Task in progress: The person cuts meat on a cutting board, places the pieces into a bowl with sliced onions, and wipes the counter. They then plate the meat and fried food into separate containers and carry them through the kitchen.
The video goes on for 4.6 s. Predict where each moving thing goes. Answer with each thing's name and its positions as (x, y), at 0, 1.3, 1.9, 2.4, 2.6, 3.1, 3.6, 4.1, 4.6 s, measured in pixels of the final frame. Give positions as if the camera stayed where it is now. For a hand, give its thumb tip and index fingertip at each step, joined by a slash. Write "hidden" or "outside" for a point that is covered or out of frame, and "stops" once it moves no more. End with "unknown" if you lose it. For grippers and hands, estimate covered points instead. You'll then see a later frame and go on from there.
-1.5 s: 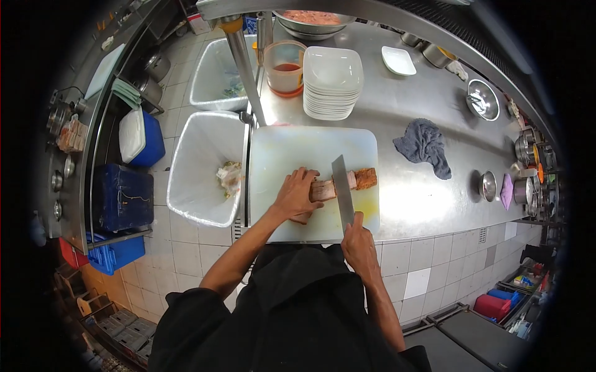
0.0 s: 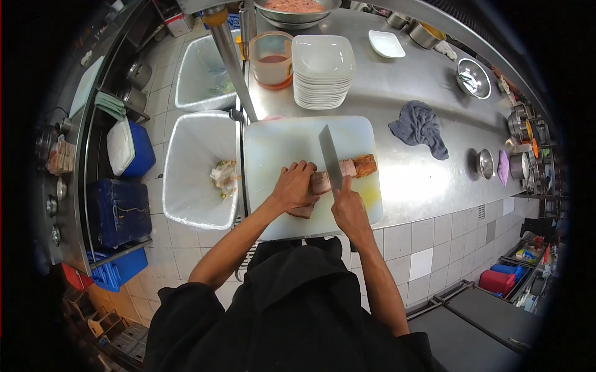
steel cleaver: (332, 163) (321, 183) (318, 160) (311, 186) (301, 194) (294, 170) (296, 197) (288, 168) (293, 200)
roast pork belly: (333, 178) (329, 174) (329, 175) (320, 181) (319, 181) (318, 181) stops
left hand: (317, 196)/(313, 170) (309, 195)/(308, 170) (304, 195)/(302, 174) (291, 207)/(289, 184) (291, 205)/(289, 183) (291, 204)/(289, 181) (283, 207)/(283, 183) (280, 208)/(277, 184) (280, 206)/(278, 186)
right hand: (337, 192)/(344, 186) (332, 219)/(337, 208) (325, 188)/(332, 179) (321, 219)/(328, 212) (312, 225)/(317, 219) (300, 199)/(307, 193) (307, 229)/(313, 221) (295, 198)/(302, 191) (304, 239)/(309, 227)

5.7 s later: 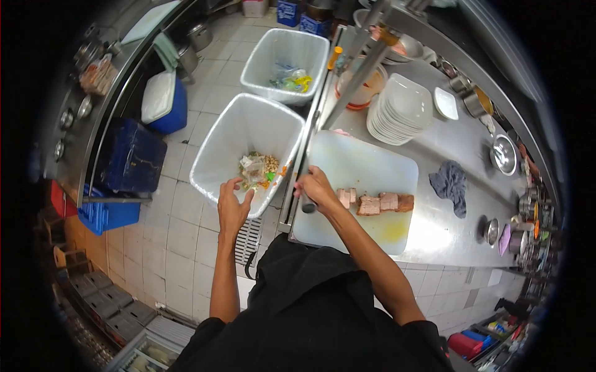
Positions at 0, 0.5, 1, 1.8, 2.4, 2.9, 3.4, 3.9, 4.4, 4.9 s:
steel cleaver: (304, 177) (309, 151) stops
roast pork belly: (370, 203) (370, 203) (364, 203) (384, 203) (378, 204) (356, 188) (365, 190) (391, 202) (386, 195) (357, 185)
left hand: (250, 193)/(241, 181) (332, 218)/(331, 193) (341, 215)/(345, 191) (366, 212)/(369, 186) (367, 214)/(371, 194) (346, 200)/(346, 177) (363, 207)/(368, 175) (383, 213)/(385, 192) (377, 203)/(380, 186) (348, 196)/(349, 174)
right hand: (299, 180)/(306, 168) (353, 194)/(353, 172) (354, 210)/(353, 190) (387, 210)/(391, 181) (382, 211)/(380, 188) (360, 196)/(355, 168) (386, 202)/(387, 173) (402, 207)/(397, 190) (394, 204)/(393, 185) (363, 194)/(358, 175)

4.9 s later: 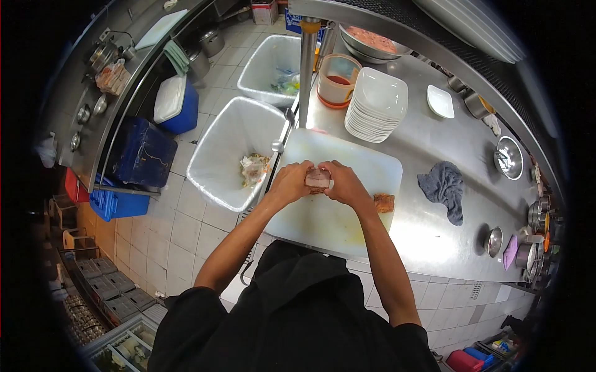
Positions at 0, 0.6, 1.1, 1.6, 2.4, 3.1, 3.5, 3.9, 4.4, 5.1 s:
roast pork belly: (319, 179) (319, 181) (374, 197) (318, 179) (320, 179) (386, 90) stops
white square dish for fried food: (441, 102) (441, 102) (441, 102) (441, 102) (441, 102) (441, 102) (441, 102) (441, 102) (441, 102) (444, 137)
left hand: (309, 189)/(311, 167) (356, 209)/(357, 189) (361, 198)/(360, 193) (307, 175)/(303, 172) (312, 174)/(307, 177) (414, 82)/(402, 82) (415, 78)/(406, 65) (447, 160)/(444, 147) (458, 195)/(461, 184) (421, 108)/(420, 110)
right hand: (327, 188)/(321, 169) (396, 214)/(399, 186) (377, 208)/(381, 187) (325, 191)/(328, 167) (334, 179)/(325, 182) (399, 93)/(387, 82) (407, 106)/(385, 97) (440, 225)/(428, 218) (492, 257)/(480, 257) (519, 202)/(517, 207)

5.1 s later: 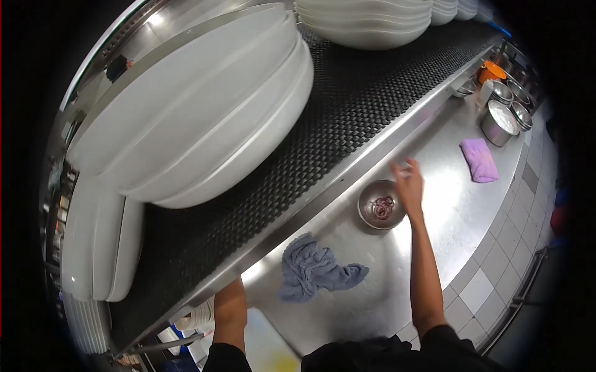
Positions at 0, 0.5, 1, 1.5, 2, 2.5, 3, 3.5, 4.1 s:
white square dish for fried food: (253, 248) (272, 281) (328, 314) stops
small steel bowl: (382, 206) (382, 206) (382, 206) (383, 212) (295, 332) (290, 336) (278, 337) (294, 322) (306, 311)
metal tongs: hidden hidden (438, 208) (429, 280) (330, 299) (332, 329) (343, 332) (333, 327) (315, 315)
sliced red onion rings: (382, 207) (382, 207) (382, 207) (381, 211) (302, 305) (320, 323) (325, 320) (325, 317) (327, 314)
left hand: (235, 224)/(239, 224) (265, 302)/(273, 301) (315, 331)/(317, 337) (363, 208)/(359, 207) (287, 315)/(281, 315) (284, 331)/(278, 328) (268, 336)/(264, 334) (278, 333)/(273, 329) (286, 329)/(280, 330)
right hand: (393, 165)/(406, 161) (351, 155)/(357, 151) (438, 215)/(430, 214) (433, 287)/(420, 286) (339, 322)/(343, 304) (348, 343)/(350, 331) (355, 346)/(355, 331) (341, 341)/(342, 325) (331, 332)/(331, 320)

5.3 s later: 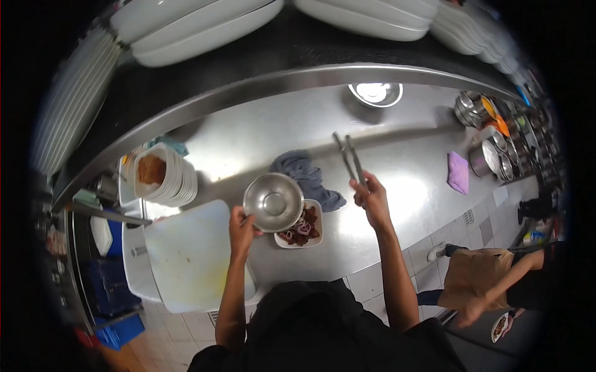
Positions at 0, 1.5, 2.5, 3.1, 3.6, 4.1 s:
small steel bowl: (274, 202) (506, 138) hidden hidden hidden hidden
metal tongs: (351, 162) (376, 96) stops
left hand: (254, 215)/(251, 212) (450, 170)/(444, 162) (436, 181)/(441, 178) (131, 210)/(140, 219) (139, 192)/(141, 205) (137, 195)/(142, 207)
right hand: (352, 182)/(356, 174) (485, 152)/(485, 149) (446, 182)/(448, 175) (329, 230)/(326, 223) (316, 234)/(317, 233) (267, 177)/(272, 170)

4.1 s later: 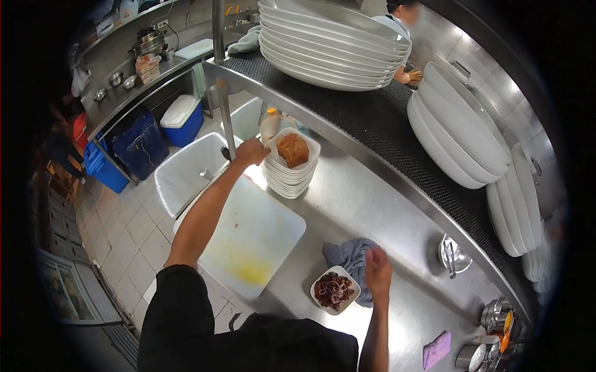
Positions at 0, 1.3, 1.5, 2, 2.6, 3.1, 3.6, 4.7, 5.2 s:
roast pork belly: (292, 150) (299, 147) (307, 157) (310, 241) (375, 300) (408, 328) outside outside hidden
white square bowl: (292, 153) (299, 150) (306, 160) (307, 240) (370, 297) (404, 327) outside outside hidden
white square dish for fried food: (334, 290) (334, 290) (334, 290) (338, 292) (357, 331) outside outside outside hidden
sliced red onion rings: (334, 290) (334, 290) (334, 290) (338, 291) (357, 328) outside outside outside hidden
left hand: (267, 150)/(260, 161) (270, 147)/(265, 147) (277, 154)/(274, 144) (285, 233)/(287, 225) (355, 299)/(356, 288) (397, 330)/(395, 321) outside/(458, 371) outside unknown
right hand: (368, 252)/(372, 250) (323, 147)/(328, 148) (333, 161)/(332, 160) (336, 314)/(341, 312) (362, 348)/(361, 340) outside outside outside unknown

